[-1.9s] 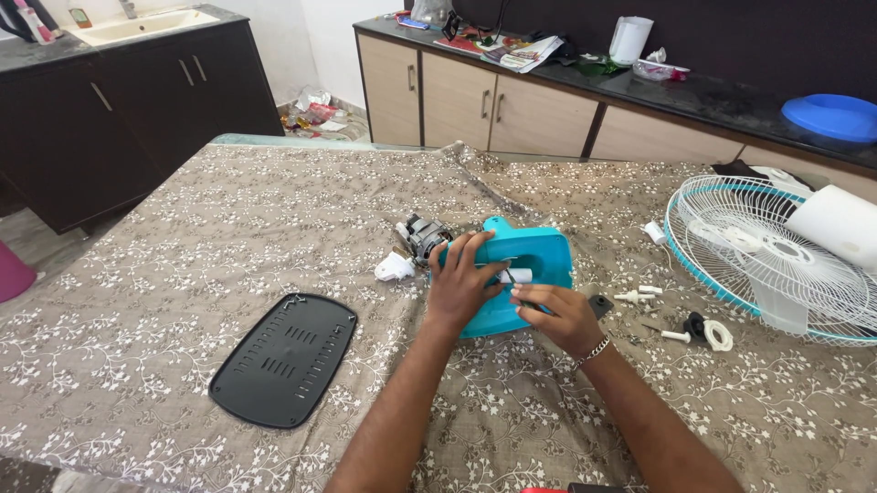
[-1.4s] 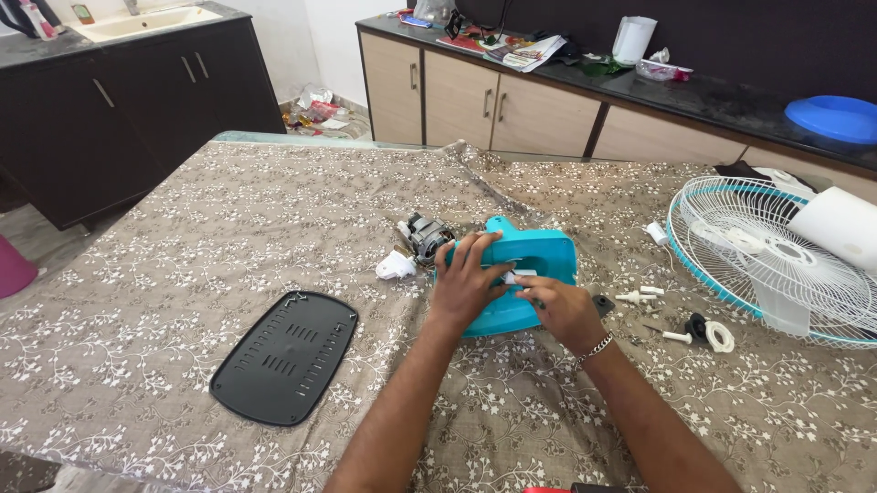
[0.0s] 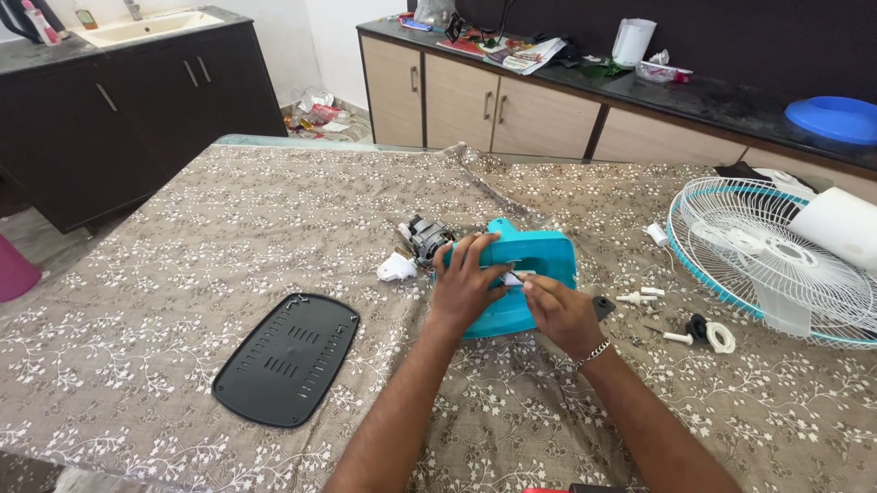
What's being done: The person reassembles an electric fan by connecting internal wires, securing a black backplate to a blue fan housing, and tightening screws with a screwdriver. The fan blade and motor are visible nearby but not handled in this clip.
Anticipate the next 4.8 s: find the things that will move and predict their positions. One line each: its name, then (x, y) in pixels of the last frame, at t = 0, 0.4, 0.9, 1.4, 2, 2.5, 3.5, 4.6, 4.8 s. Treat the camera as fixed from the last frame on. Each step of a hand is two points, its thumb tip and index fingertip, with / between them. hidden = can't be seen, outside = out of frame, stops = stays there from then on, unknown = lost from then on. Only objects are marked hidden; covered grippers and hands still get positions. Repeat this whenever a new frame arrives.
green-handled screwdriver: (529, 288) (520, 294) (524, 292) (524, 289) (525, 289) (533, 281) (574, 351) (590, 366) (593, 370)
small metal screw: hidden hidden hidden hidden hidden hidden hidden (430, 317) (489, 326)
left hand: (505, 291)/(506, 270) (506, 290)/(506, 268) (508, 291)/(508, 268) (509, 289)/(508, 269) (511, 290)/(507, 271) (506, 292)/(504, 271) (355, 312)/(347, 309) (429, 319)/(422, 315) (484, 340)/(478, 332)
right hand: (524, 293)/(527, 281) (519, 303)/(509, 297) (516, 297)/(524, 291) (526, 302)/(526, 297) (523, 291)/(538, 296) (526, 281)/(553, 258) (573, 361)/(582, 348) (502, 330)/(494, 320) (495, 320)/(474, 319)

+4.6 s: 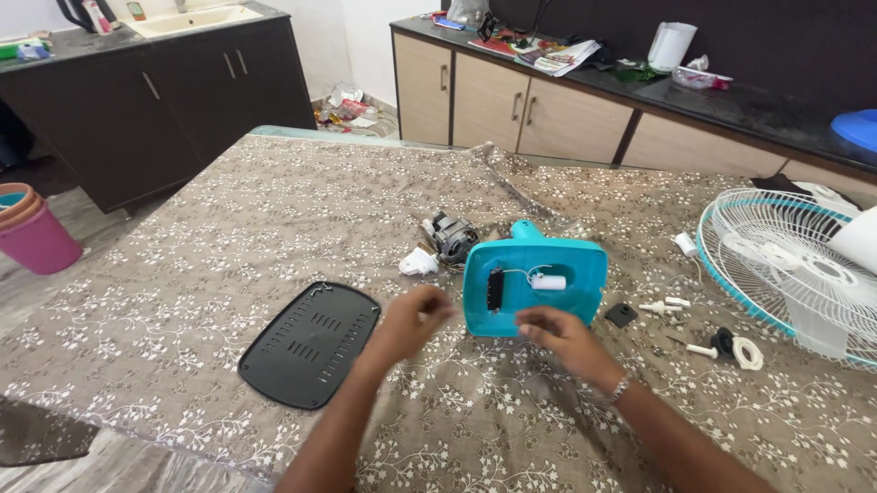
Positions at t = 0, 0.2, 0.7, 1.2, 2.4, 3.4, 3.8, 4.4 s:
small metal screw: (454, 311) (512, 324) (515, 328) (522, 327) (520, 325) (505, 273) stops
left hand: (453, 313)/(446, 308) (507, 338)/(502, 329) (513, 340)/(507, 329) (518, 339)/(516, 330) (504, 279)/(497, 257) (501, 282)/(499, 264) stops
right hand: (525, 329)/(517, 319) (518, 319)/(497, 317) (521, 328)/(511, 326) (525, 324)/(518, 317) (527, 327)/(520, 322) (514, 273)/(508, 271) stops

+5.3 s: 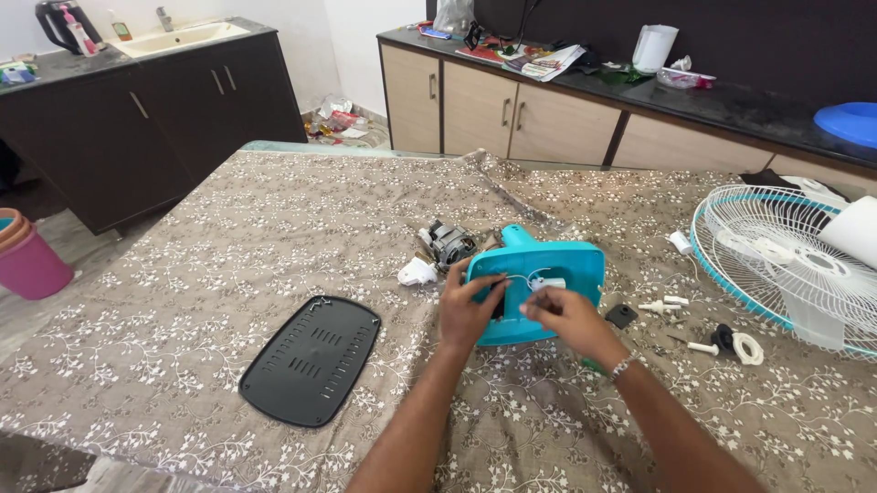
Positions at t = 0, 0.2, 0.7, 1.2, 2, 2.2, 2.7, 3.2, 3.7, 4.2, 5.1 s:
green-handled screwdriver: (598, 368) (595, 364) (590, 356) (536, 284) (527, 300) (528, 300) (519, 307) (519, 295) (517, 304) stops
right hand: (525, 311)/(527, 311) (558, 368)/(567, 347) (593, 372)/(596, 362) (530, 289)/(535, 277) (512, 300)/(520, 290) (513, 302)/(521, 290) (507, 309)/(514, 297) (507, 306)/(517, 300) (507, 323)/(503, 317) (510, 319)/(505, 312) (516, 320)/(506, 315)

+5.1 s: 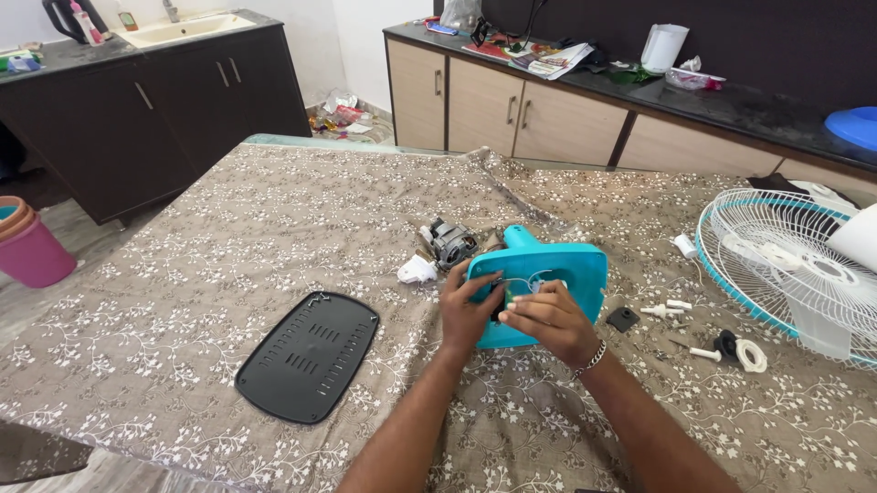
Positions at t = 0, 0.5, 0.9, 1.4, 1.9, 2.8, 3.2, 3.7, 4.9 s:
green-handled screwdriver: (511, 305) (512, 309) (511, 307) (508, 299) (507, 301) (501, 303) (527, 303) (528, 353) (551, 336)
small metal screw: hidden hidden hidden hidden hidden hidden hidden (371, 320) (504, 334)
left hand: (503, 289)/(497, 272) (506, 292)/(500, 271) (505, 291)/(500, 276) (501, 288)/(498, 275) (501, 290)/(496, 268) (498, 286)/(492, 271) (500, 304)/(469, 277) (371, 322)/(364, 317) (501, 336)/(497, 327)
right hand: (515, 323)/(505, 317) (507, 327)/(497, 323) (507, 328)/(497, 323) (518, 322)/(507, 311) (511, 321)/(499, 317) (505, 319)/(496, 314) (516, 309)/(525, 296) (512, 358)/(514, 345) (531, 333)/(527, 328)

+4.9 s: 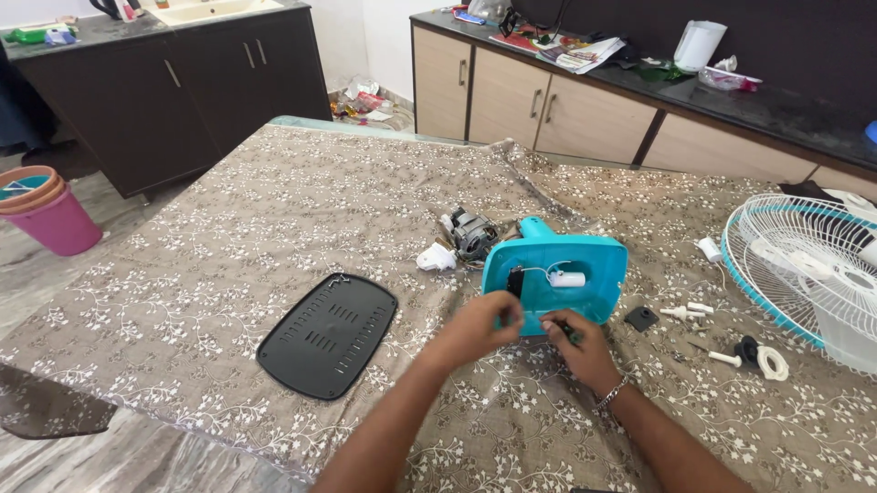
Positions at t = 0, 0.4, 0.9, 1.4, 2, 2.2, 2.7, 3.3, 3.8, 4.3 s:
green-handled screwdriver: (567, 330) (577, 325) (581, 325) (575, 340) (563, 336) (562, 329) (550, 308) stops
small metal screw: (521, 325) (551, 313) (553, 314) (538, 329) (530, 331) (537, 322) (525, 303) stops
left hand: (518, 326)/(514, 317) (551, 320)/(548, 308) (547, 325)/(557, 310) (493, 292)/(454, 261) (516, 308)/(476, 258) (519, 308)/(494, 268) (519, 314)/(500, 284) (519, 314)/(502, 284) (508, 306)/(509, 288) (509, 304)/(509, 287)
right hand: (547, 326)/(543, 321) (556, 316)/(548, 315) (561, 314)/(545, 319) (546, 336)/(540, 328) (533, 337)/(531, 327) (539, 326)/(535, 317) (528, 304)/(531, 294) stops

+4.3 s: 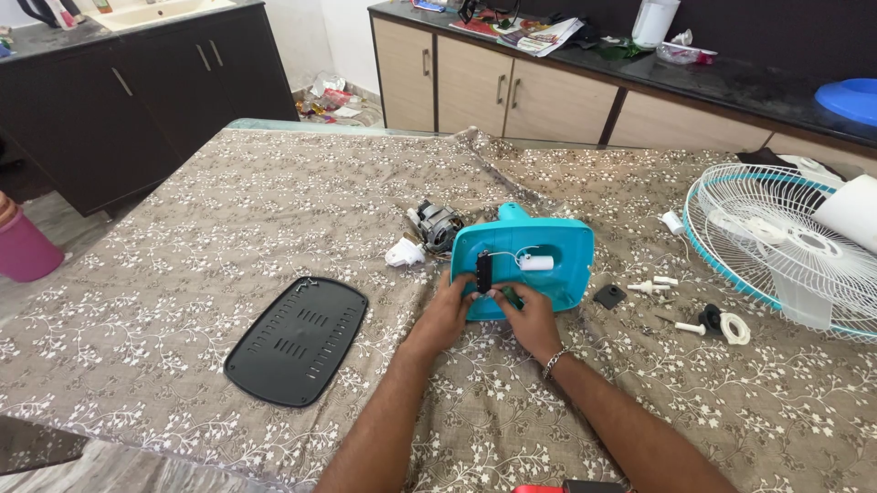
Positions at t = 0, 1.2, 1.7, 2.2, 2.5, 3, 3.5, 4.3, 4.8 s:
green-handled screwdriver: (513, 297) (511, 305) (511, 305) (512, 304) (514, 301) (519, 298) (519, 297) (524, 293) (533, 278)
left hand: (475, 294)/(475, 277) (480, 303)/(468, 274) (483, 313)/(471, 267) (481, 314)/(469, 269) (487, 311)/(484, 284) (488, 309)/(488, 296) stops
right hand: (494, 294)/(495, 288) (491, 307)/(488, 301) (492, 306)/(494, 300) (492, 303)/(494, 298) (493, 300)/(498, 297) (494, 300)/(502, 303) (502, 300)/(498, 293) (512, 293)/(506, 288) (545, 280)/(542, 276)

